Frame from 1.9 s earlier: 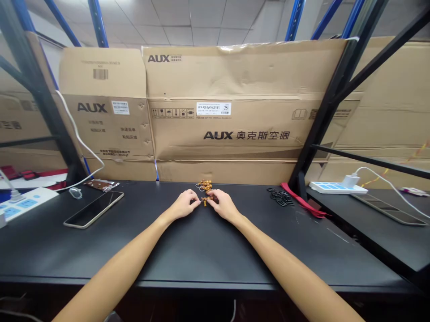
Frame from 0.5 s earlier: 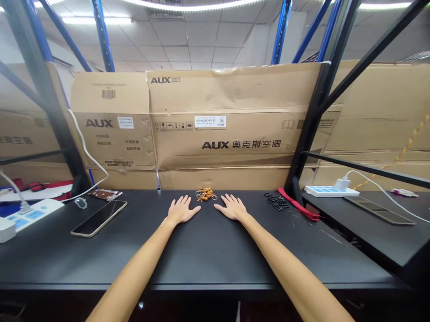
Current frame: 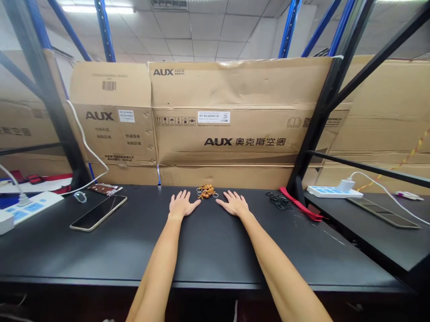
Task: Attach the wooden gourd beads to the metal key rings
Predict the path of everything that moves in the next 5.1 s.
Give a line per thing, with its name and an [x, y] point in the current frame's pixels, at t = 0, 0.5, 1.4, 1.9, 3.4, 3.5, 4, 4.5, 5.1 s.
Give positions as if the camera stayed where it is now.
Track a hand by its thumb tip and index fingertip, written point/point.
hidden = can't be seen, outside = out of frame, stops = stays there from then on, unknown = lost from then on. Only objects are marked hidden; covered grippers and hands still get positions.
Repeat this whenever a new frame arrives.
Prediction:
wooden gourd bead charm: [206, 194] [206, 194] [211, 202] [209, 204] [209, 199] stops

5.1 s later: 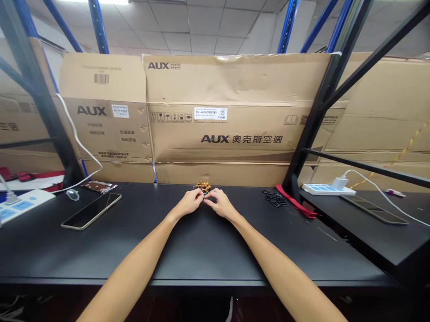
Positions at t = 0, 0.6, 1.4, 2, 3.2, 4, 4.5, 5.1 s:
wooden gourd bead charm: [203, 197] [203, 197] [199, 195] [192, 202] [200, 203] [200, 202] [200, 202] [202, 198]
metal key ring: hidden hidden [203, 198] [217, 200] [206, 200] stops
left hand: [203, 196]/[203, 200] [203, 196]/[205, 200] [197, 193]/[199, 197] [197, 205]/[190, 200] [202, 203]/[203, 204] [204, 198]/[202, 199] stops
right hand: [204, 201]/[204, 200] [205, 200]/[206, 203] [204, 200]/[204, 202] [216, 201]/[215, 203] [205, 198]/[205, 198] [205, 201]/[204, 200] [203, 201]/[204, 200] [207, 199]/[208, 199]

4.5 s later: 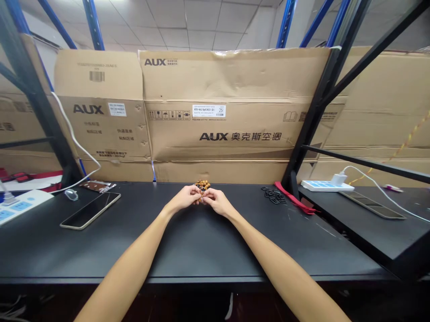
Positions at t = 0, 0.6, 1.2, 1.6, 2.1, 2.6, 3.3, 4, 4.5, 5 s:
wooden gourd bead charm: [200, 200] [201, 196] [200, 199] [199, 198] [208, 199] [206, 198] [204, 196] [204, 199] [195, 201] [181, 192]
metal key ring: [204, 197] [205, 196] [204, 196] [203, 196] [206, 193] [206, 193] [207, 193] [207, 195] [214, 199] [214, 199]
left hand: [203, 196]/[202, 197] [202, 196]/[203, 196] [202, 196]/[202, 197] [201, 196]/[201, 196] [207, 200]/[207, 200] [205, 197]/[207, 199] [205, 199]/[208, 197] [205, 200]/[207, 201] [194, 198]/[195, 196] [201, 197]/[207, 192]
right hand: [202, 199]/[204, 198] [206, 197]/[207, 197] [207, 194]/[205, 196] [205, 195]/[205, 196] [209, 195]/[208, 195] [208, 198]/[204, 200] [208, 191]/[205, 194] [209, 193]/[208, 201] [214, 198]/[215, 201] [215, 196]/[215, 194]

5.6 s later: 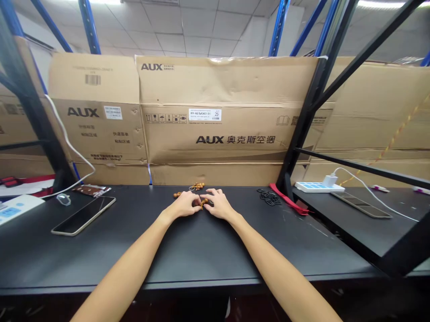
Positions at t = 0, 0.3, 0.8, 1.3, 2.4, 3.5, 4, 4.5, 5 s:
left hand: [200, 207]/[200, 206] [200, 207]/[198, 208] [199, 201]/[198, 205] [199, 198]/[198, 203] [203, 200]/[200, 206] [204, 203]/[198, 209] stops
right hand: [206, 205]/[201, 197] [206, 204]/[204, 204] stops

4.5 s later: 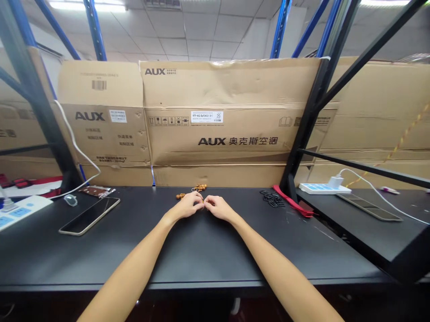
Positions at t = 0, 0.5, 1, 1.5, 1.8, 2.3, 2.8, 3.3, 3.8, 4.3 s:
wooden gourd bead charm: [204, 203] [204, 202] [204, 203] [204, 204] [202, 203] [188, 197] [186, 196] stops
wooden gourd bead charm: [199, 188] [199, 188] [199, 188] [199, 188] [199, 188] [199, 188] [198, 188] [203, 205] [199, 206] [198, 205]
left hand: [205, 205]/[203, 209] [204, 205]/[203, 208] [205, 204]/[203, 209] [201, 205]/[201, 209] [204, 204]/[201, 210] [193, 200]/[190, 205] [195, 197]/[197, 193] [200, 210]/[198, 212] stops
right hand: [206, 204]/[205, 208] [207, 202]/[207, 206] [206, 202]/[205, 206] [206, 202]/[204, 207] [203, 202]/[203, 207] [213, 198]/[211, 198] [215, 199]/[214, 195] [204, 208]/[199, 200] [201, 207]/[202, 212] [201, 205]/[200, 211]

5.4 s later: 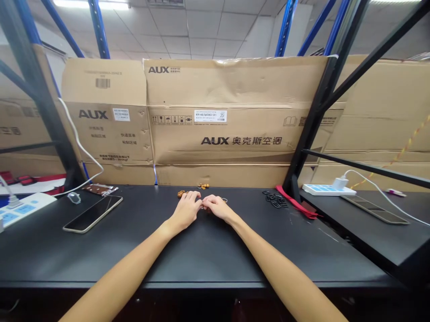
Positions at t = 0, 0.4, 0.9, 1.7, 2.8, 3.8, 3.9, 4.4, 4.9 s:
wooden gourd bead charm: [202, 206] [204, 207] [204, 205] [203, 205] [216, 200] hidden hidden hidden hidden
wooden gourd bead charm: [204, 186] [204, 186] [204, 186] [204, 186] [207, 185] [204, 205] [203, 205] stops
left hand: [201, 205]/[202, 207] [202, 208]/[202, 208] [202, 206]/[201, 210] [203, 207]/[201, 213] [205, 192]/[204, 187] [204, 212]/[205, 209] [203, 209]/[203, 210] stops
right hand: [205, 202]/[206, 210] [207, 202]/[208, 209] [207, 203]/[208, 208] [204, 204]/[204, 211] [214, 203]/[215, 201] [206, 208]/[206, 210] [205, 208]/[205, 210] [205, 206]/[206, 210] [204, 204]/[204, 207]

